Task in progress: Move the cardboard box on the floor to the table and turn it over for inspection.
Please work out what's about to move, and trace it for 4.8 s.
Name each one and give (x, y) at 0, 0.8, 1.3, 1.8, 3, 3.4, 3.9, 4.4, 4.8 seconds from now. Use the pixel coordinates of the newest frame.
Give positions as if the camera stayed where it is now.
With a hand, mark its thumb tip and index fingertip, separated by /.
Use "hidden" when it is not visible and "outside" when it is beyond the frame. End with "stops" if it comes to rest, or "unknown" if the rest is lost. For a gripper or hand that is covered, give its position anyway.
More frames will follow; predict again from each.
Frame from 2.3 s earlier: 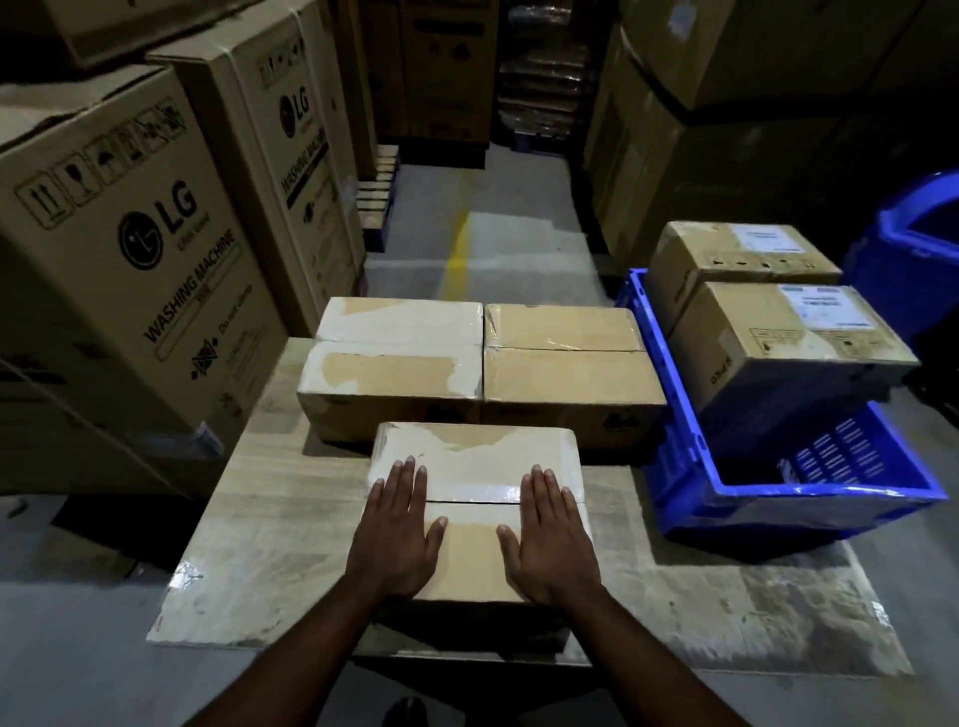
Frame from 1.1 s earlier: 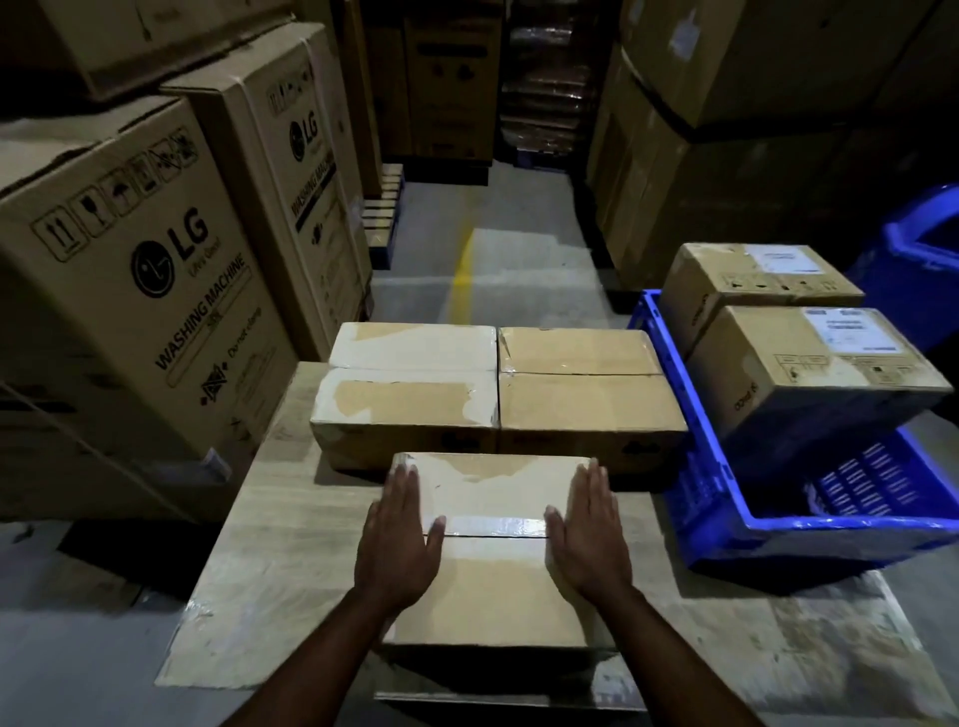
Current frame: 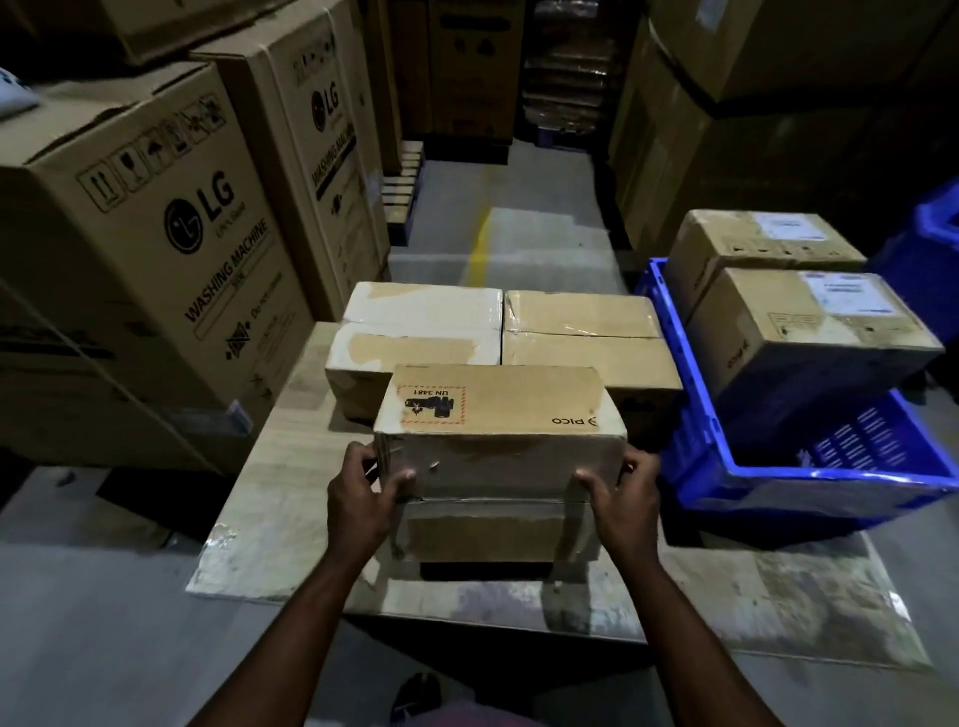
taped PICO cardboard box: (498, 462) (491, 443) (491, 443) (491, 443) (492, 455) (491, 487) (489, 521) (478, 492) (480, 487)
left hand: (412, 472)/(381, 465) (444, 463)/(426, 407) (440, 446)/(421, 400) (448, 417)/(438, 375) (413, 410)/(397, 391) (381, 447)/(365, 411) (357, 481)/(376, 496) (355, 552)/(365, 538) (427, 512)/(414, 467)
right hand: (579, 472)/(621, 453) (532, 449)/(549, 415) (513, 439)/(533, 400) (510, 420)/(525, 383) (578, 417)/(596, 401) (600, 465)/(613, 432) (589, 549)/(631, 502) (563, 589)/(592, 535) (499, 520)/(523, 475)

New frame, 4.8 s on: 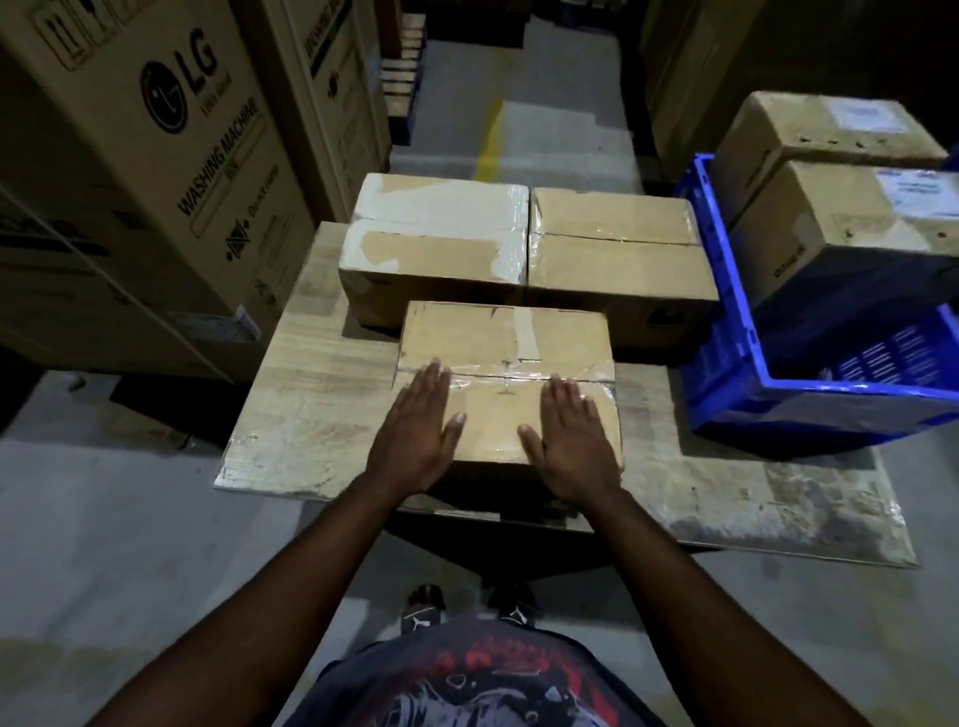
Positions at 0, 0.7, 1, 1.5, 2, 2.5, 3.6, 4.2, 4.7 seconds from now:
taped PICO cardboard box: (505, 396) (505, 396) (505, 396) (505, 396) (504, 394) (508, 382) (512, 372) (509, 362) (509, 362)
left hand: (456, 415)/(440, 371) (476, 399)/(459, 351) (495, 381)/(478, 335) (450, 365)/(429, 321) (438, 347)/(392, 322) (431, 321)/(398, 320) (420, 411)/(390, 391) (445, 367)/(389, 316) (471, 347)/(469, 308)
right hand: (528, 424)/(551, 382) (539, 391)/(569, 351) (504, 378)/(530, 335) (568, 360)/(587, 328) (574, 349)/(606, 334) (596, 337)/(621, 328) (608, 420)/(643, 404) (604, 382)/(624, 329) (532, 347)/(541, 306)

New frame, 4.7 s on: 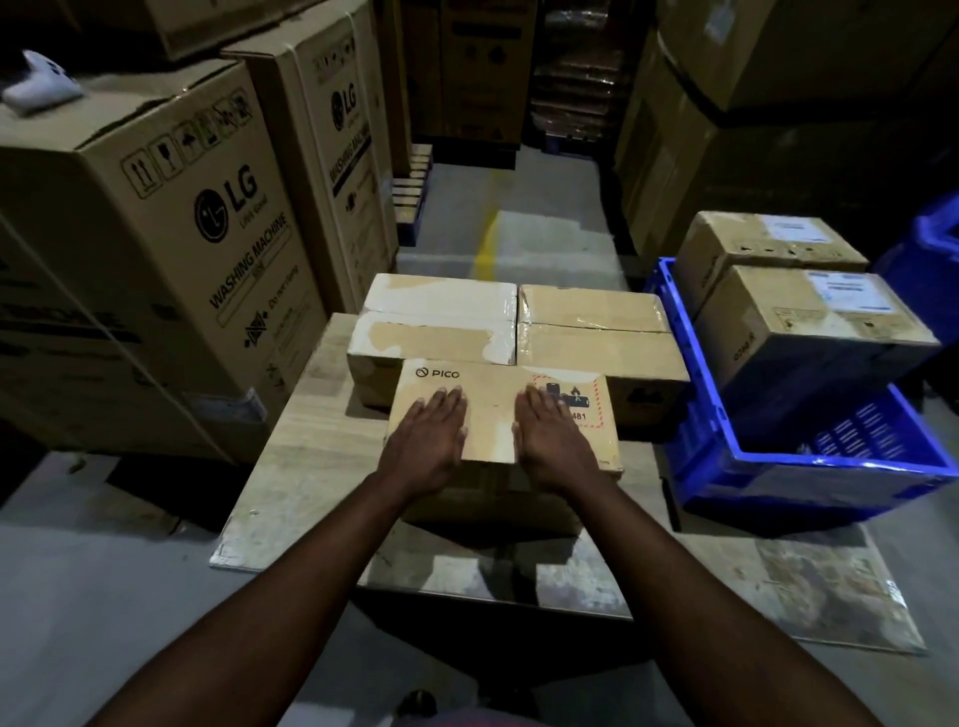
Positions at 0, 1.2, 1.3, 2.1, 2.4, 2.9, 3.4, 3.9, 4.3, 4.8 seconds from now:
taped PICO cardboard box: (499, 436) (502, 439) (502, 439) (518, 409) (518, 410) (506, 406) (502, 417) stops
left hand: (463, 422)/(462, 388) (433, 404)/(404, 390) (433, 406)/(411, 389) (471, 371)/(449, 363) (494, 344)/(461, 321) (437, 361)/(439, 333) (468, 369)/(444, 317) (489, 384)/(479, 338) (462, 382)/(447, 336) (481, 376)/(470, 338)
right hand: (518, 422)/(526, 386) (592, 407)/(592, 413) (592, 406)/(583, 413) (546, 340)/(544, 312) (592, 385)/(607, 384) (574, 370)/(604, 351) (557, 372)/(589, 338) (519, 377)/(521, 340) (556, 372)/(563, 338) (520, 379)/(525, 339)

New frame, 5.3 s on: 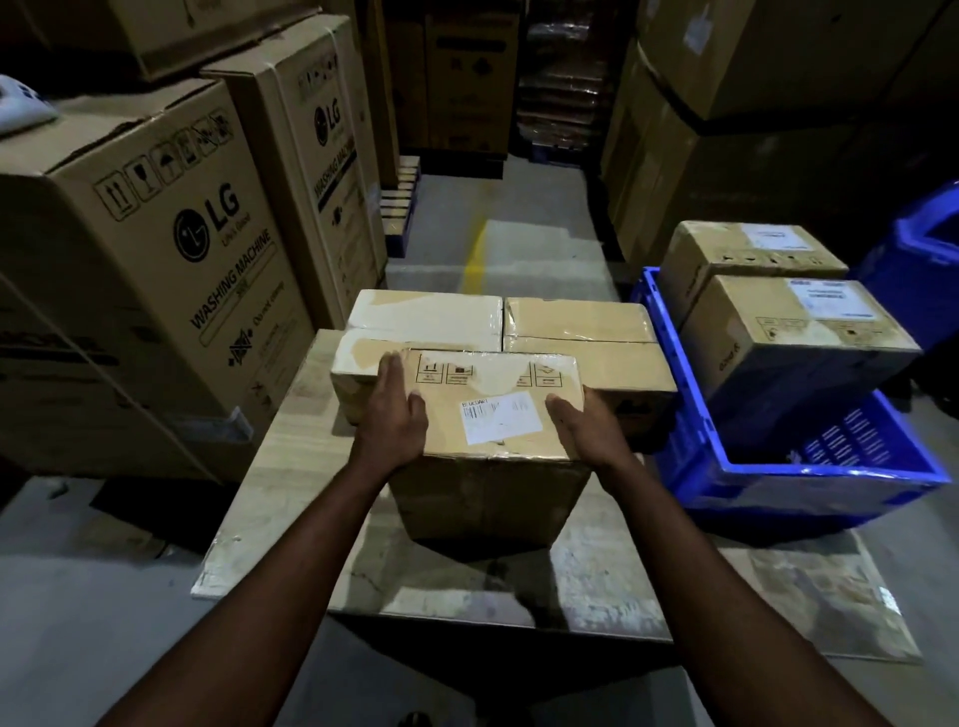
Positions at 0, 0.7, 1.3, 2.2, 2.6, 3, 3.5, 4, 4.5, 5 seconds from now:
taped PICO cardboard box: (489, 439) (498, 433) (458, 433) (482, 460) stops
left hand: (414, 393)/(395, 354) (398, 413)/(415, 378) (481, 368)/(443, 334) (393, 432)/(386, 407) (440, 433)/(425, 386) (448, 436)/(436, 396) (422, 435)/(408, 388) (461, 434)/(453, 392) (432, 433)/(415, 389) (396, 431)/(379, 408)
right hand: (546, 395)/(550, 391) (579, 374)/(553, 370) (509, 402)/(520, 378) (573, 432)/(586, 437) (513, 425)/(542, 393) (501, 431)/(524, 398) (525, 429)/(544, 393) (484, 428)/(500, 391) (531, 425)/(546, 391) (580, 434)/(573, 435)

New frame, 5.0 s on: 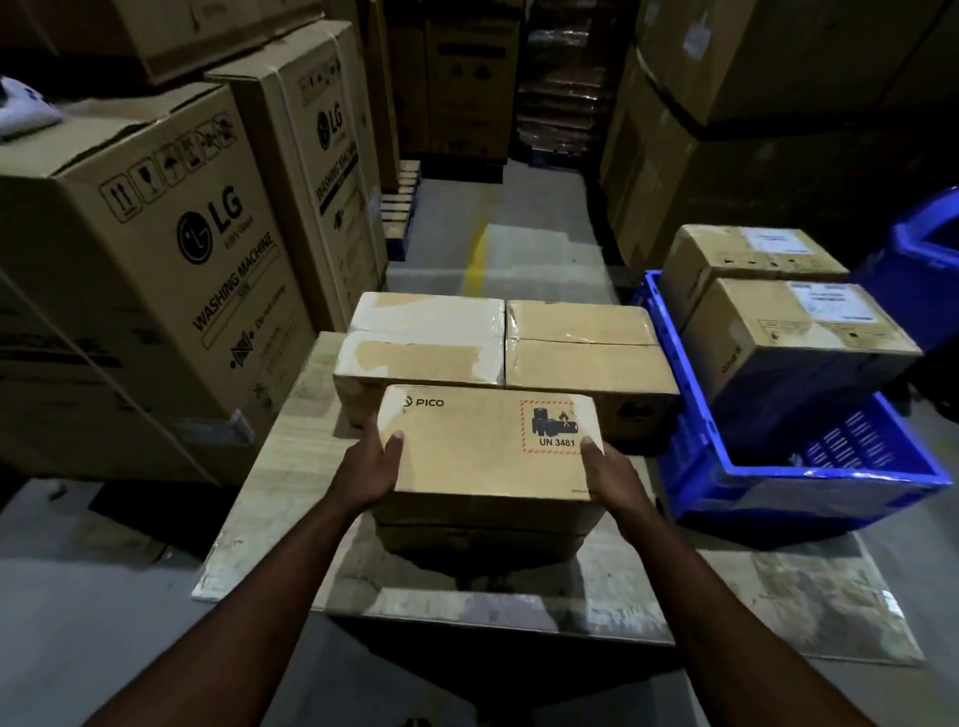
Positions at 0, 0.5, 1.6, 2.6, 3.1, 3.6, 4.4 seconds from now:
taped PICO cardboard box: (489, 466) (509, 443) (472, 429) (485, 441) (485, 441) (486, 439) (514, 433)
left hand: (399, 433)/(382, 410) (401, 430)/(399, 427) (396, 385)/(417, 384) (454, 401)/(441, 359) (464, 416)/(452, 366) (413, 402)/(383, 373) (411, 434)/(407, 423)
right hand: (584, 436)/(576, 437) (579, 396)/(581, 367) (545, 395)/(556, 372) (492, 394)/(502, 360) (560, 371)/(569, 349) (578, 445)/(562, 436) (528, 384)/(540, 362)

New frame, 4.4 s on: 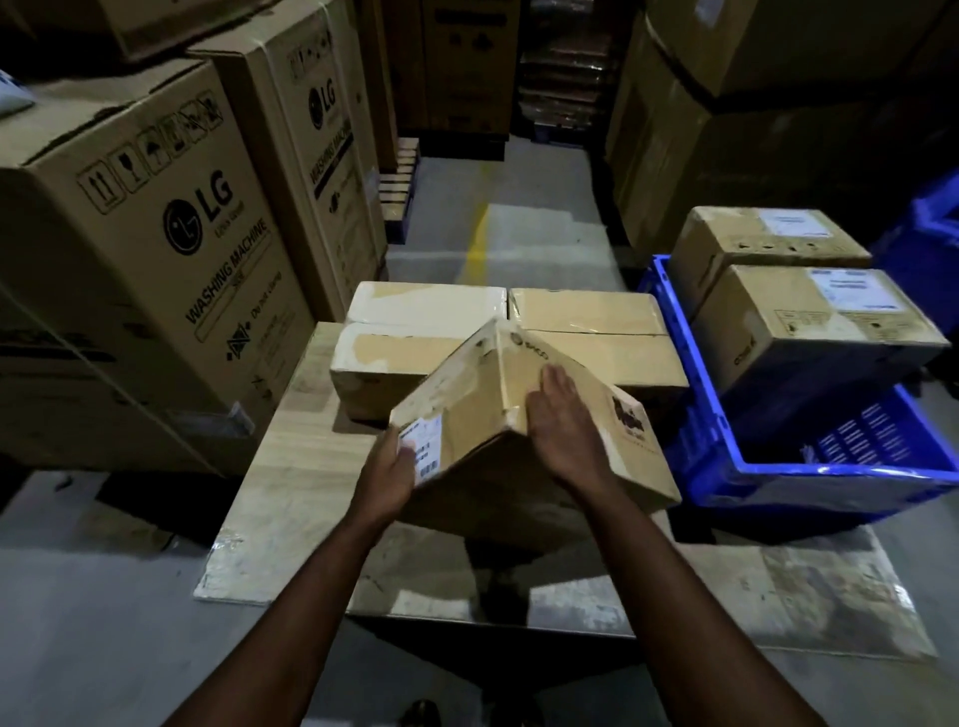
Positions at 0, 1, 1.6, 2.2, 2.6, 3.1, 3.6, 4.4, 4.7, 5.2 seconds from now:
taped PICO cardboard box: (517, 435) (471, 471) (465, 472) (465, 483) (480, 533) (476, 509) (476, 511) (478, 493) (480, 462) (512, 391)
left hand: (410, 435)/(406, 422) (373, 441)/(364, 400) (371, 481)/(351, 441) (366, 469)/(352, 463) (375, 443)/(359, 465) (410, 478)/(368, 441) (439, 509)/(422, 462) (384, 516)/(347, 469) (373, 475)/(341, 421) (403, 400)/(357, 340)
right hand: (532, 385)/(544, 360) (570, 444)/(584, 421) (566, 453)/(583, 424) (595, 461)/(580, 463) (583, 454)/(595, 465) (543, 480)/(580, 448) (504, 520)/(529, 466) (563, 518)/(583, 483) (577, 497)/(598, 460) (628, 412)/(648, 379)

